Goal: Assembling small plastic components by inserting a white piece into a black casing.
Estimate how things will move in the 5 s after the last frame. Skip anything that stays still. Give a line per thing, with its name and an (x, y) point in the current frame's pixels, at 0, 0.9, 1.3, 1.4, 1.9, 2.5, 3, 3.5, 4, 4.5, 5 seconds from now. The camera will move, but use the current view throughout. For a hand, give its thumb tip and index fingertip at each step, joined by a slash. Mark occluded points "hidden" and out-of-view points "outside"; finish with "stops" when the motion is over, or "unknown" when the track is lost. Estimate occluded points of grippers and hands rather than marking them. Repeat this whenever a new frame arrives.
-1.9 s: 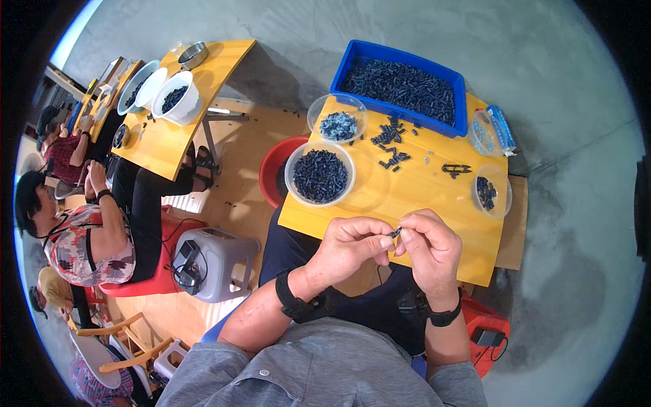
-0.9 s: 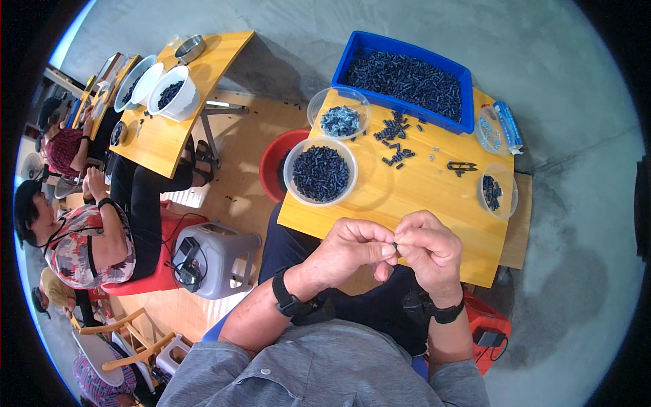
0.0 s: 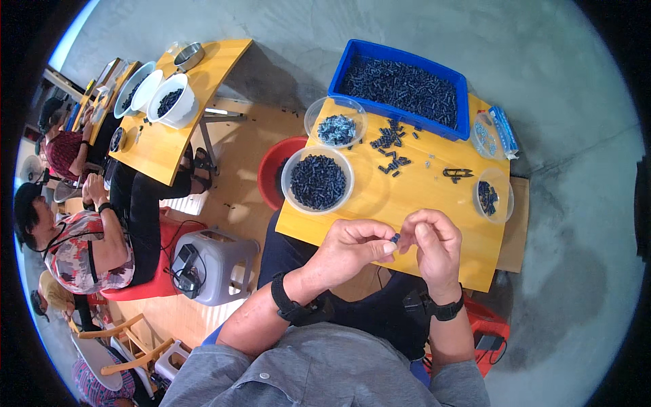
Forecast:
left hand: (390, 247)/(396, 242) (389, 245)/(397, 241) (392, 255)/(407, 244) (391, 257)/(406, 245) (384, 252)/(397, 243) (367, 234)/(368, 225) (361, 222)/(359, 222) stops
right hand: (419, 228)/(408, 228) (403, 220)/(390, 257) (390, 231)/(394, 266) (388, 234)/(394, 268) (381, 233)/(386, 263) (490, 194)/(491, 207) (463, 187)/(463, 185) (454, 181)/(456, 174) (450, 185)/(450, 177) (447, 189)/(459, 181) (442, 181)/(453, 182)

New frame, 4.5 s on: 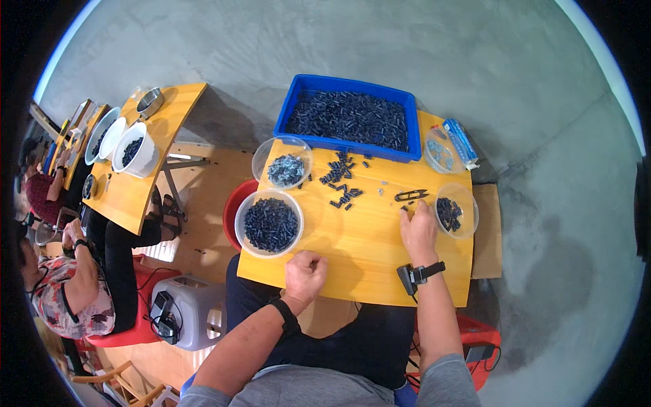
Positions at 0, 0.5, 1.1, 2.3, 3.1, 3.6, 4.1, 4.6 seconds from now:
right hand: (408, 212)/(419, 202) (401, 206)/(413, 204) (404, 204)/(412, 203) (413, 176)/(413, 176) (414, 174)/(414, 174) (394, 189)/(394, 189) (402, 189)/(402, 190) outside

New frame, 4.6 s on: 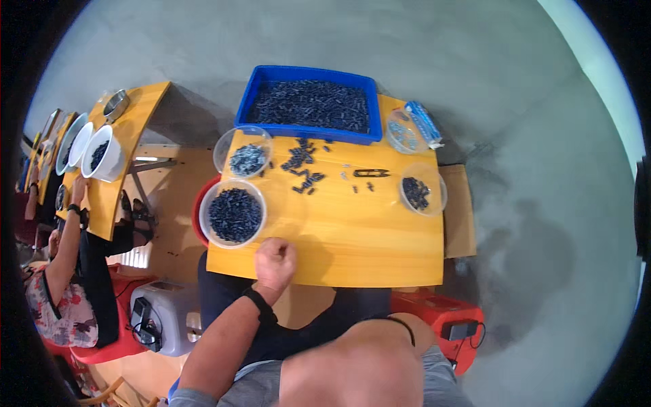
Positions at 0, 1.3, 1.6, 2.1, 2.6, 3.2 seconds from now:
left hand: (289, 247)/(287, 250) (296, 245)/(292, 248) (297, 245)/(292, 245) (303, 249)/(294, 250) (296, 248)/(292, 250) (297, 247)/(292, 250)
right hand: outside (292, 218)/(288, 216) (261, 212)/(261, 211) (247, 218)/(250, 217) (276, 191)/(275, 191) (303, 192)/(306, 191)

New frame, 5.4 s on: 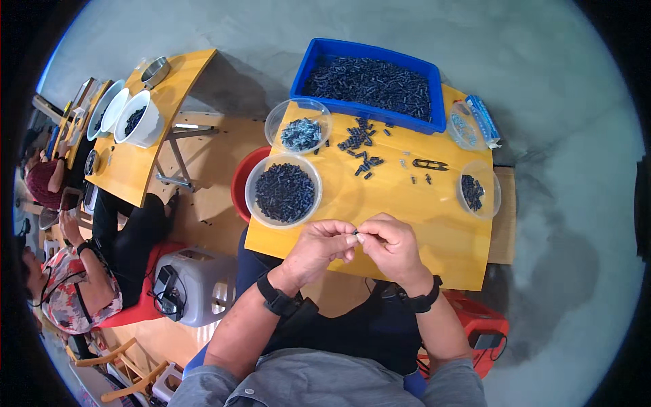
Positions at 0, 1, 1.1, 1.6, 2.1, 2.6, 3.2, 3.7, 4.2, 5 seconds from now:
left hand: (352, 237)/(356, 235) (355, 238)/(358, 239) (354, 237)/(358, 239) (350, 234)/(351, 234) (350, 234)/(351, 233) (350, 232)/(352, 231) (350, 233)/(352, 234) (351, 234)/(352, 234) (356, 233)/(359, 232) (363, 244)/(366, 245)
right hand: (364, 235)/(362, 231) (369, 233)/(369, 229) (375, 228)/(375, 225) (418, 184)/(421, 179) (412, 176)/(416, 176) (416, 175)/(418, 175) (417, 173)/(418, 169) (415, 169)/(417, 172) (396, 201)/(394, 204) (375, 239)/(373, 240)

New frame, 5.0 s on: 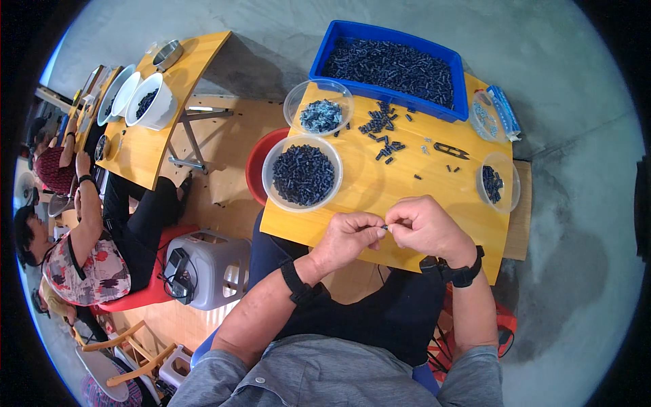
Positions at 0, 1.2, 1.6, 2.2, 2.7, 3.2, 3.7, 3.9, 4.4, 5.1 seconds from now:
black plastic casing: (384, 227) (395, 239) (390, 242) (384, 245) (385, 232) (382, 237) (381, 234) (381, 233) (378, 231) (384, 235)
small dark plastic insert: (417, 177) (417, 177) (417, 177) (417, 176) (422, 183) (396, 228) (385, 231) (385, 230) hidden hidden
left hand: (382, 231)/(385, 232) (392, 244)/(397, 247) (385, 251)/(389, 254) (381, 250)/(385, 249) (381, 237)/(385, 238) (379, 242)/(384, 241) (377, 240)/(383, 240) (378, 239)/(384, 239) (376, 237)/(380, 237) (383, 239)/(387, 241)
right hand: (395, 226)/(393, 228) (407, 244)/(407, 242) (397, 250)/(396, 248) (421, 183)/(423, 176) (423, 188)/(421, 181) (405, 227)/(401, 221) (394, 233)/(392, 226) (393, 232)/(391, 224) (387, 232)/(387, 225) (392, 236)/(392, 231)

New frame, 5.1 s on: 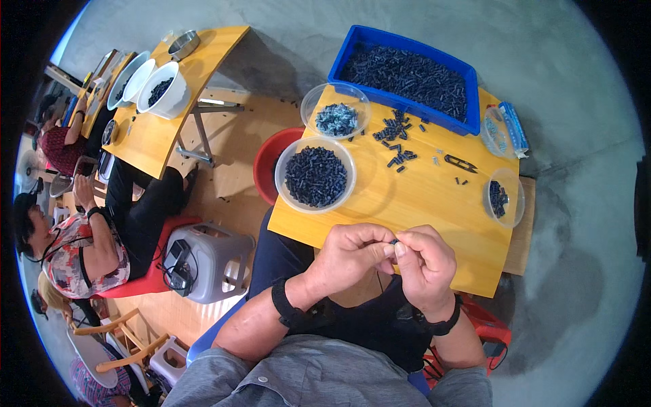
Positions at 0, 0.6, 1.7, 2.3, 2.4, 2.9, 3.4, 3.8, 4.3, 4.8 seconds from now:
black plastic casing: (394, 242) (396, 242) (403, 239) (405, 252) (405, 252) hidden hidden hidden hidden hidden
left hand: (392, 247)/(396, 248) (394, 246)/(399, 252) (399, 248)/(402, 245) (402, 256)/(408, 256) (401, 257)/(408, 256) (385, 250)/(394, 247) (378, 235)/(381, 224) (372, 230)/(374, 223) (375, 229)/(376, 225) (390, 204)/(389, 193)
right hand: (402, 244)/(403, 239) (406, 239)/(398, 240) (430, 220)/(402, 249) (413, 229)/(405, 275) (409, 233)/(407, 275) (383, 232)/(382, 260) (498, 195)/(503, 203) (450, 176)/(452, 173) (436, 171)/(437, 168) (441, 178)/(441, 177)

